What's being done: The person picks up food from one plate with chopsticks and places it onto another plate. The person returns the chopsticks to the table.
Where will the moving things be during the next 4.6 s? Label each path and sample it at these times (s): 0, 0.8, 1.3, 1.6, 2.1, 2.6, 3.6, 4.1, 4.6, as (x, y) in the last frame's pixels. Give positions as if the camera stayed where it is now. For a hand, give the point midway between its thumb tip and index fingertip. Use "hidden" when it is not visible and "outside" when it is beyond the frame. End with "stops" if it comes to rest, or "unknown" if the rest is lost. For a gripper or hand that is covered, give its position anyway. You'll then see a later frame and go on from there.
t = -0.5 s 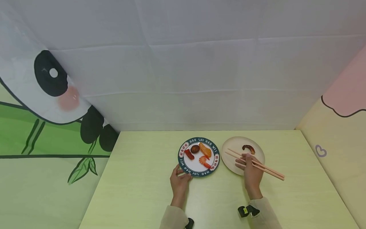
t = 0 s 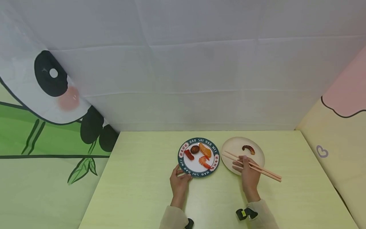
pair of wooden chopsticks: (252, 166) (248, 168) (247, 169) (245, 168) (244, 170) (241, 170) (236, 172) (234, 173) (232, 174)
right hand: (236, 155) (232, 157) (230, 158) (229, 158) (227, 159) (225, 161) (220, 163) (219, 164) (216, 166)

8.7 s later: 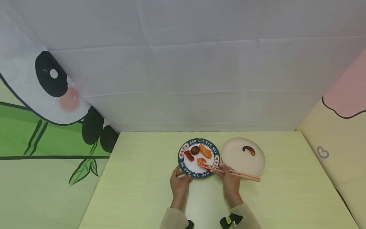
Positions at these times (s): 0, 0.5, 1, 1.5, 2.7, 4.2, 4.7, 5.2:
pair of wooden chopsticks: (232, 172) (232, 173) (234, 172) (236, 172) (242, 171) (251, 171) (254, 172) (258, 173)
orange shrimp: (202, 163) (203, 163) (204, 163) (206, 161) (212, 159) (221, 157) (224, 156) (227, 155)
right hand: (216, 164) (217, 164) (218, 163) (221, 163) (228, 161) (237, 161) (240, 161) (244, 161)

